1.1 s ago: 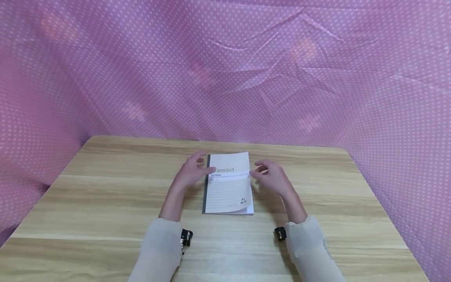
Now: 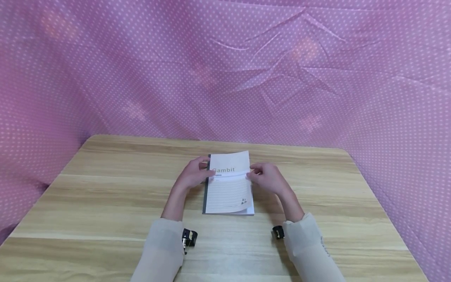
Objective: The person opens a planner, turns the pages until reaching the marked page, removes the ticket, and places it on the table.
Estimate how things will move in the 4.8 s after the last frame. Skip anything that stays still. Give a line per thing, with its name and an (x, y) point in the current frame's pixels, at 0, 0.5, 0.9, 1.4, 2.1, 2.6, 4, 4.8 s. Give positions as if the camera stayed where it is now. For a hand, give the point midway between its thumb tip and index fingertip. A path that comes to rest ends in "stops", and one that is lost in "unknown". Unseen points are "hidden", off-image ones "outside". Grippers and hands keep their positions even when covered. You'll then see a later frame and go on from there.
white Gambit notebook: (229, 183) (228, 182) (228, 182) (228, 185) (228, 186) (228, 187) (221, 180) (212, 178)
left hand: (210, 164) (209, 161) (212, 155) (216, 155) (218, 159) (218, 161) (194, 156) (179, 154)
right hand: (246, 171) (240, 166) (229, 163) (220, 165) (216, 167) (215, 168) (235, 159) (237, 161)

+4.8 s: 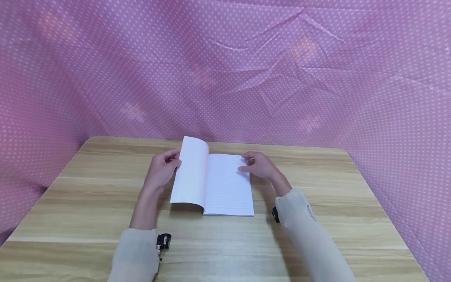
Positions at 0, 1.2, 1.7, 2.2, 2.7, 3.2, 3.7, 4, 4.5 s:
left hand: (178, 155) (166, 159) stops
right hand: (237, 162) (238, 165) (238, 162) (240, 161) (240, 160) (239, 157) (235, 156) (233, 155) (229, 153)

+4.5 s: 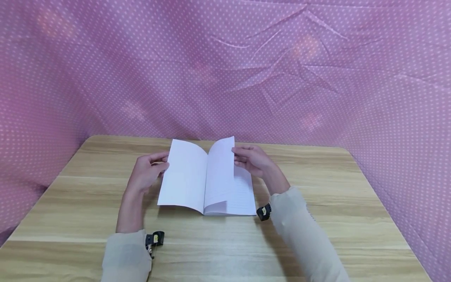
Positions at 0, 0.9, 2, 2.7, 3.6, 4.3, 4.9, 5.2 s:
right hand: (230, 151) (217, 149) (200, 152) (192, 154) (180, 152) (174, 153) (184, 150) (193, 149)

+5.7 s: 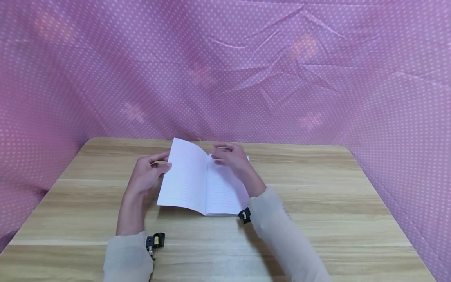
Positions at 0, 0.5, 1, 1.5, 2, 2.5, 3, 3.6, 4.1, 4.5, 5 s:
right hand: (210, 149) (221, 147) (230, 145) (234, 148) (236, 153) (239, 157) (239, 157) (240, 156) (241, 155) (241, 152) (238, 149)

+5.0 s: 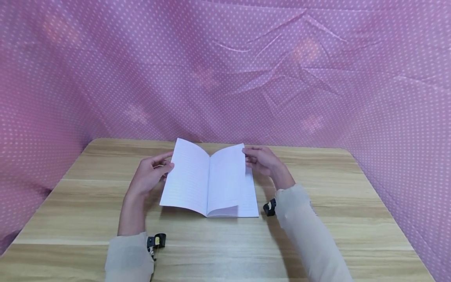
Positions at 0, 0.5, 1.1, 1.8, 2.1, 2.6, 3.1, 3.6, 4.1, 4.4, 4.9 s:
right hand: (240, 151) (235, 149) (224, 149) (216, 144) (211, 142) (202, 143) (191, 146) (183, 148) (179, 147) stops

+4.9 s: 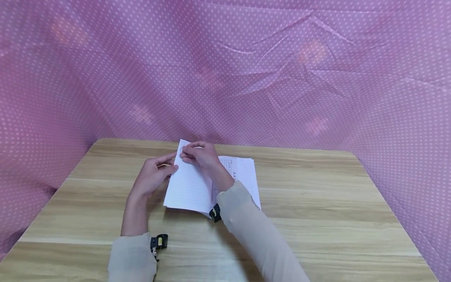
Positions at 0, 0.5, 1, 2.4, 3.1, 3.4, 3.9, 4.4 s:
printed paper ticket: (228, 165) (228, 165) (228, 165) (228, 165) (228, 165) (228, 165) (224, 183) (223, 182)
right hand: (181, 148) (189, 147) (204, 145) (234, 150) (235, 156) (233, 158) (231, 163) (232, 164)

